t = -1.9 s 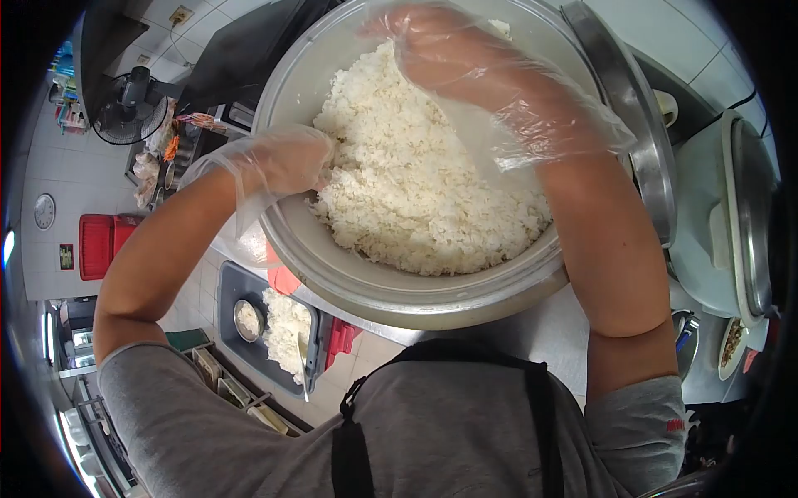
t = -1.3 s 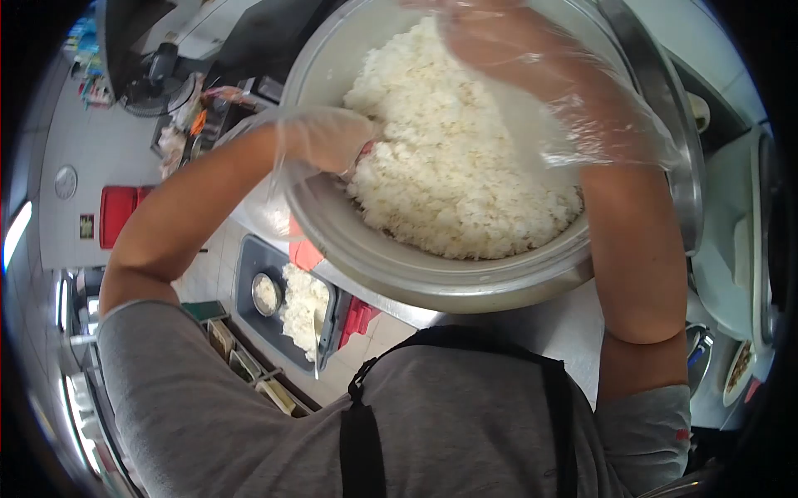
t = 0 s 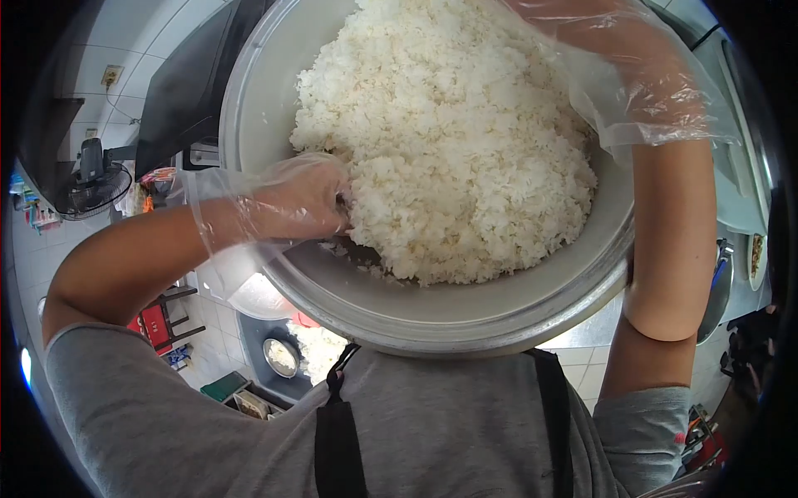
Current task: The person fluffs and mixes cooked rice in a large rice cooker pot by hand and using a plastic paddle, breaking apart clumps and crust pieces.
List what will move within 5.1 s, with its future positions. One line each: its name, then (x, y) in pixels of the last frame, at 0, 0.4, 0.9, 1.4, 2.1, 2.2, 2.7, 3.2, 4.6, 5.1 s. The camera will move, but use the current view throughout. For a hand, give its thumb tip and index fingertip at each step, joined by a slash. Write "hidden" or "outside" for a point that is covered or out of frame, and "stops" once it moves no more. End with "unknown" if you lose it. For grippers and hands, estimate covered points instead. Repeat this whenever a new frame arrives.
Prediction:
white plastic rice paddle: hidden (366, 240) (320, 165) hidden hidden hidden hidden (423, 202) (306, 88) (306, 88)
left hand: (339, 220)/(345, 205) (323, 220)/(317, 190) (295, 161)/(294, 151) (344, 191)/(352, 184) (351, 187)/(357, 166) (355, 189)/(361, 167) (359, 207)/(380, 174) (360, 235)/(430, 185) (487, 245)/(444, 206) (421, 281)/(428, 212)
right hand: outside outside outside (490, 5)/outside (494, 12)/(470, 3) (494, 11)/(470, 2) (465, 27)/(441, 22) (439, 36)/(420, 34) (453, 30)/(424, 18) (430, 34)/(415, 34)

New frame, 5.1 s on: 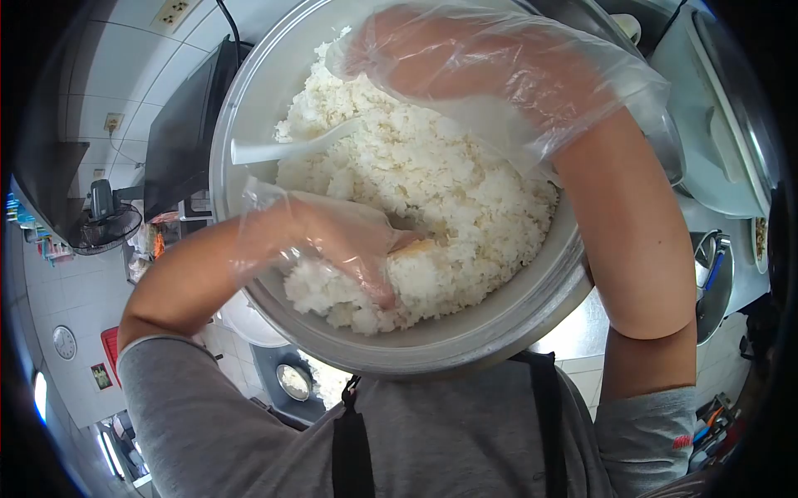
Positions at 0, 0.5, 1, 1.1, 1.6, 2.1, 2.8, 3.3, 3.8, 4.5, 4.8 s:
clump of rice with golden crust: (409, 253) (381, 80) (382, 124) stops
left hand: (380, 311)/(395, 245) (385, 144)/(372, 55) (316, 90)/(319, 79) (327, 97)/(328, 84) (323, 85)/(323, 75) (328, 67)/(310, 41) (287, 54)/(286, 48) (296, 55)/(289, 48) (305, 63)/(296, 42) (282, 71)/(281, 54) (274, 69)/(271, 58)
right hand: (372, 81)/(361, 83) outside (381, 12)/(383, 17) (395, 35)/(380, 33) (393, 57)/(391, 40) (314, 31)/(328, 34) (316, 37)/(326, 37) (294, 49)/(309, 39) (322, 35)/(328, 28) (349, 43)/(334, 27) (297, 27)/(287, 27)

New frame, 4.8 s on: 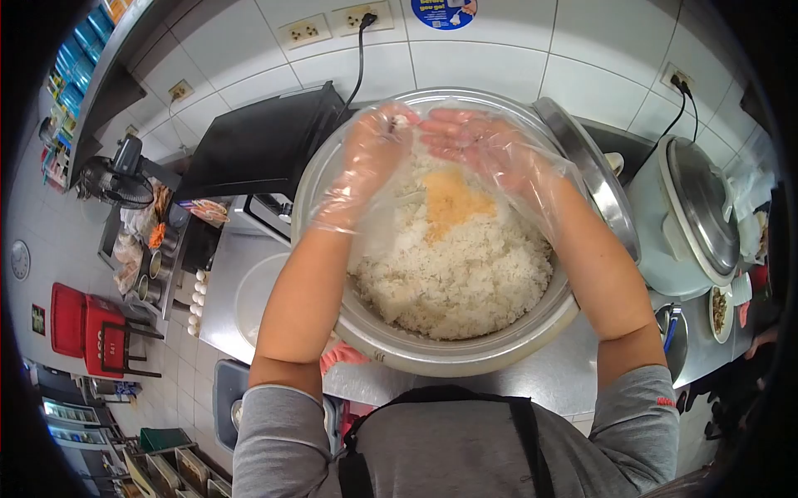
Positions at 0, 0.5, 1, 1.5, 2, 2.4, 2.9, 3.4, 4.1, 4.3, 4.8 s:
clump of rice with golden crust: (454, 200) (454, 200) (453, 209) (457, 208) (454, 200) (452, 184) (431, 214) (432, 210) (450, 181) (446, 172) (453, 133)
left hand: (413, 135)/(411, 126) (279, 293)/(277, 276) (430, 188)/(425, 175) (440, 197)/(431, 187) (435, 172)/(433, 167) (430, 159)/(424, 155) (403, 156)/(399, 151) (402, 164)/(398, 158) (444, 215)/(427, 201) (442, 183)/(433, 171) (458, 162)/(443, 145)
right hand: (457, 122)/(434, 113) (451, 188)/(444, 172) (460, 185)/(456, 172) (470, 184)/(462, 172) (466, 166)/(461, 156) (468, 147)/(463, 143) (452, 214)/(431, 190) (454, 204)/(426, 187) (463, 183)/(448, 164) (461, 173)/(455, 158) (456, 141)/(461, 126)

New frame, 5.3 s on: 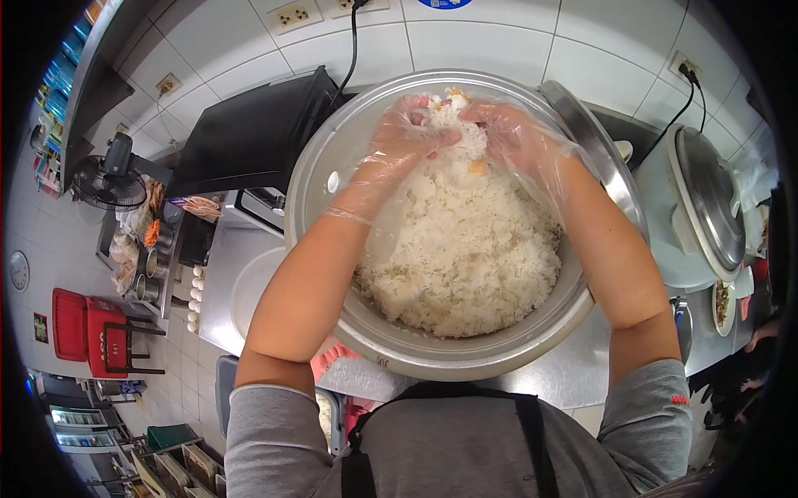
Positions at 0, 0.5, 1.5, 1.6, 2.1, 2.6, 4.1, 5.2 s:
white plastic rice paddle: (337, 183) (337, 183) (337, 183) (342, 177) (374, 141) (423, 129) (450, 120) (375, 187)
clump of rice with golden crust: (454, 120) (451, 124) (447, 126) (445, 125) (458, 122) (469, 115) (476, 139) (480, 93)
left hand: (461, 135)/(427, 105) (431, 133)/(410, 106) (429, 128)/(421, 115) (409, 136)/(405, 126) (352, 158)/(343, 154) (419, 133)/(411, 142) (456, 121)/(452, 138) (372, 192)/(351, 188)
right hand: (463, 118)/(452, 114) (471, 119)/(457, 105) (454, 125)/(443, 123) (464, 120)/(459, 116) (474, 107)/(459, 99) (466, 97)/(461, 102) (479, 69)/(441, 93) (507, 59)/(481, 51)

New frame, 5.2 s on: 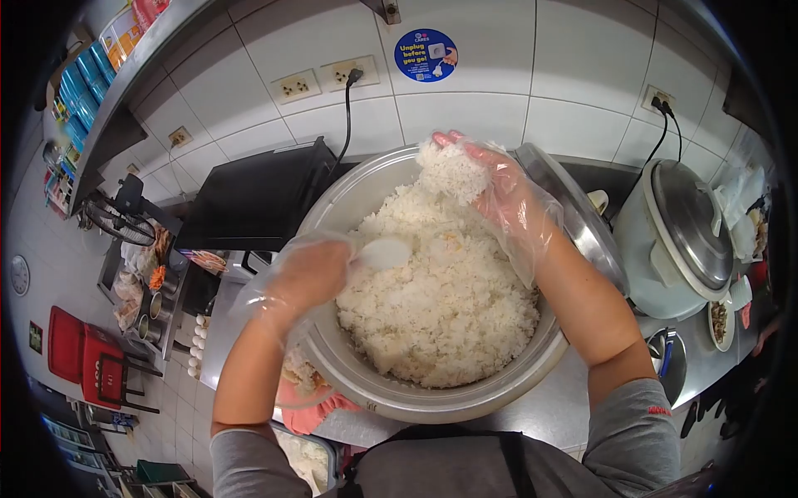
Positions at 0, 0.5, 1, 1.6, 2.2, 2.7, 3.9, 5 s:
white plastic rice paddle: (364, 258) (334, 286) stops
clump of rice with golden crust: (451, 172) (429, 199) (414, 223) (240, 300) hidden hidden hidden hidden
left hand: (362, 261)/(345, 257) (421, 210)/(407, 183) (415, 209)/(402, 194) (218, 308)/(199, 259) (350, 282)/(351, 245) (445, 254)/(453, 238) (425, 227)/(428, 225) (391, 352)/(406, 343)
right hand: (473, 140)/(453, 132) (470, 127)/(412, 153) (476, 126)/(416, 140) (451, 248)/(429, 228) (458, 197)/(438, 170) (486, 201)/(458, 178) (472, 214)/(456, 204) (432, 211)/(428, 205)

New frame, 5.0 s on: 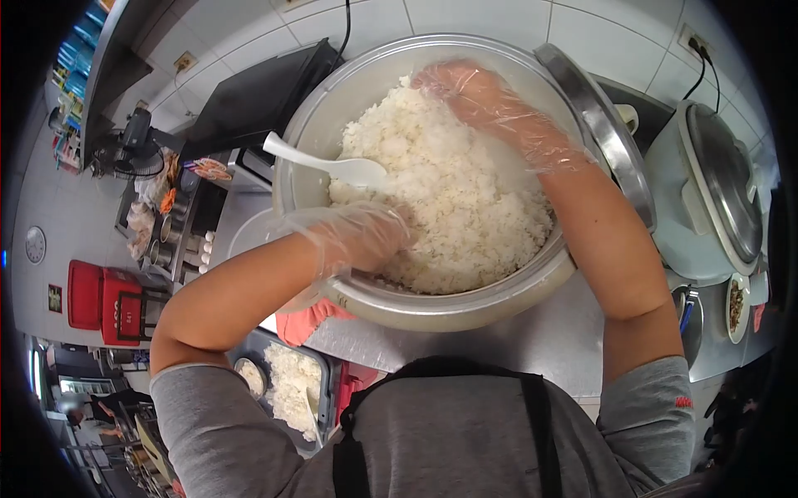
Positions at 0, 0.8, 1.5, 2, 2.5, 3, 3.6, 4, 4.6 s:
white plastic rice paddle: (327, 164) (327, 164) (325, 99) (383, 151) (386, 101) (397, 158) (366, 175) (354, 111) (428, 155)
left hand: (381, 249)/(399, 240) (371, 124)/(369, 120) (330, 106)/(344, 92) (397, 161)/(406, 148) (429, 127)/(429, 116) (442, 181)/(419, 184) (367, 190)/(364, 175) (355, 121)/(349, 117) (439, 169)/(436, 155)
right hand: (426, 84)/(425, 83) (411, 117)/(407, 116) (413, 139)/(419, 145) (462, 62)/(441, 52) (463, 50)/(442, 40) (463, 50)/(444, 45) (462, 50)/(443, 47) (465, 55)/(439, 55) (464, 55)/(443, 56)

